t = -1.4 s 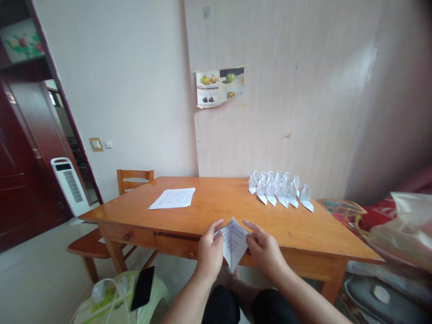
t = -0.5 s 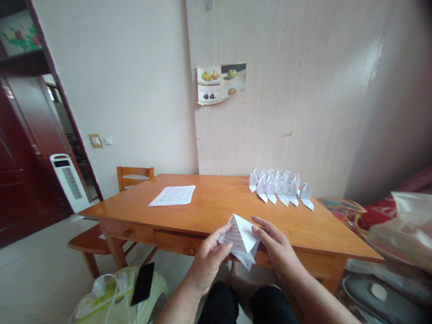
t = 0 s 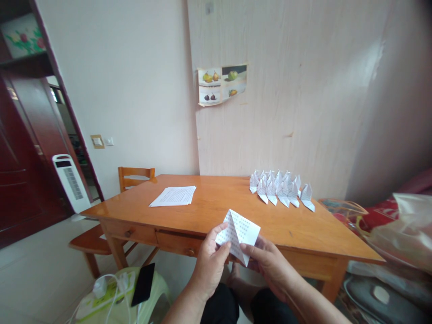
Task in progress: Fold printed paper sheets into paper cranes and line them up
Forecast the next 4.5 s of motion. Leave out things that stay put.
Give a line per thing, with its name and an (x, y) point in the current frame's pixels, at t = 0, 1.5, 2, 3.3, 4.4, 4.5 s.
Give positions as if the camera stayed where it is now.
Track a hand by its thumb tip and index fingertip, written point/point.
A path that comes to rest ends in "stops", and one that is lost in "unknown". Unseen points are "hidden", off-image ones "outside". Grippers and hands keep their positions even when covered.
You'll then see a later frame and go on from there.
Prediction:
partly folded printed paper: (238, 237) (246, 257) (236, 256) (245, 253) (236, 238) (234, 235)
left hand: (231, 241)/(227, 225) (234, 248)/(239, 243) (220, 239)/(224, 238) (229, 244)/(234, 238) (221, 235)/(223, 243) (221, 237)/(222, 242)
right hand: (243, 243)/(237, 232) (248, 264)/(239, 255) (248, 264)/(237, 254) (262, 233)/(262, 244) (254, 264)/(239, 252) (255, 263)/(240, 249)

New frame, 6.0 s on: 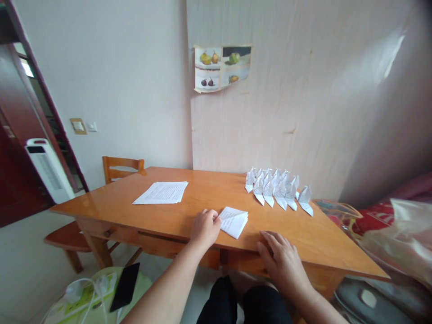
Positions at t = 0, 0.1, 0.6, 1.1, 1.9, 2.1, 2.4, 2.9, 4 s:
left hand: (217, 219)/(218, 220) (217, 220)/(218, 220) (219, 221)/(219, 221) (211, 224)/(219, 219) (224, 229)/(226, 227) (224, 230)/(225, 228) (224, 230)/(225, 227) (223, 229)/(226, 227) (227, 219)/(228, 214)
right hand: (262, 245)/(258, 235) (256, 242)/(251, 231) (230, 240)/(230, 223) (230, 244)/(231, 227) (229, 245)/(230, 227) (230, 244)/(230, 226) (234, 240)/(236, 226) (234, 222)/(228, 215) (242, 223)/(237, 222)

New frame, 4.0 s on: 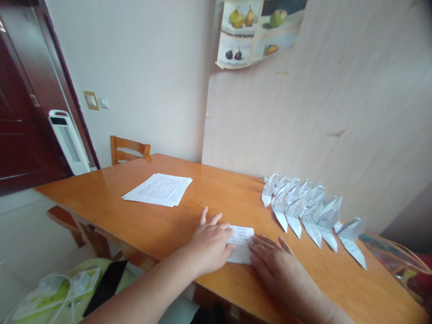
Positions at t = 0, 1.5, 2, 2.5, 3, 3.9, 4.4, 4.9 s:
partly folded printed paper: (240, 244) (240, 231) (247, 235) (252, 235) (249, 234) (253, 236) (251, 236) (246, 241)
left hand: (235, 246)/(237, 238) (231, 214)/(246, 212) (234, 218)/(243, 222) (234, 224)/(242, 228) (233, 224)/(241, 227) (235, 227)/(239, 227) (240, 235)/(243, 226) (234, 224)/(242, 229)
right hand: (256, 257)/(247, 250) (250, 235)/(244, 239) (258, 234)/(248, 236) (264, 230)/(253, 225) (255, 241)/(247, 237) (266, 224)/(261, 223) (263, 225)/(255, 214) (267, 227)/(260, 222)

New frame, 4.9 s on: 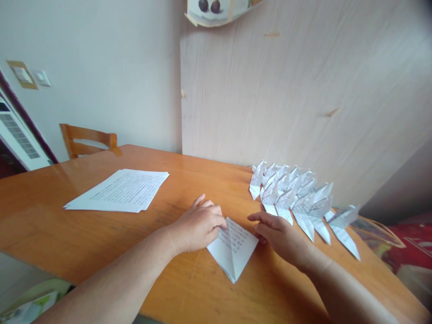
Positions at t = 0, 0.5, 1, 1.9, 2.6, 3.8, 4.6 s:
left hand: (217, 229)/(227, 233) (225, 244)/(230, 232) (227, 255)/(232, 228) (218, 274)/(232, 236) stops
right hand: (256, 227)/(248, 221) (259, 249)/(245, 245) (254, 251)/(245, 255) (247, 252)/(240, 252) (239, 234)/(245, 245) stops

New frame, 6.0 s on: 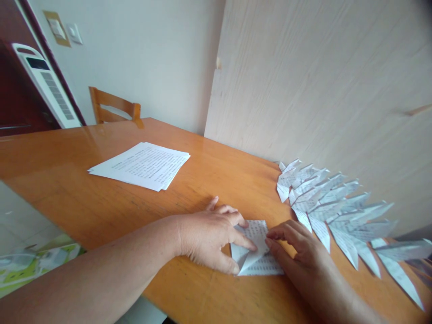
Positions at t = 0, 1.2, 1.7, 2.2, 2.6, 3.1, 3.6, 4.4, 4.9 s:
right hand: (271, 243)/(267, 247) (263, 297)/(241, 274) (264, 293)/(247, 276) (261, 310)/(247, 279) (257, 312)/(245, 278) (256, 313)/(245, 278) (254, 317)/(245, 278) unknown

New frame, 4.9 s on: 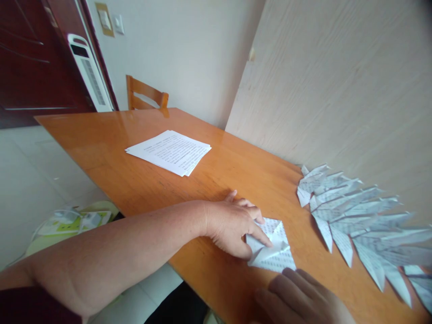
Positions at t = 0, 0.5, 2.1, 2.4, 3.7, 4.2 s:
left hand: (253, 258)/(274, 250) (259, 269)/(275, 249) (261, 264)/(274, 241) (258, 263)/(282, 240) (264, 265)/(283, 238) (263, 268)/(277, 248)

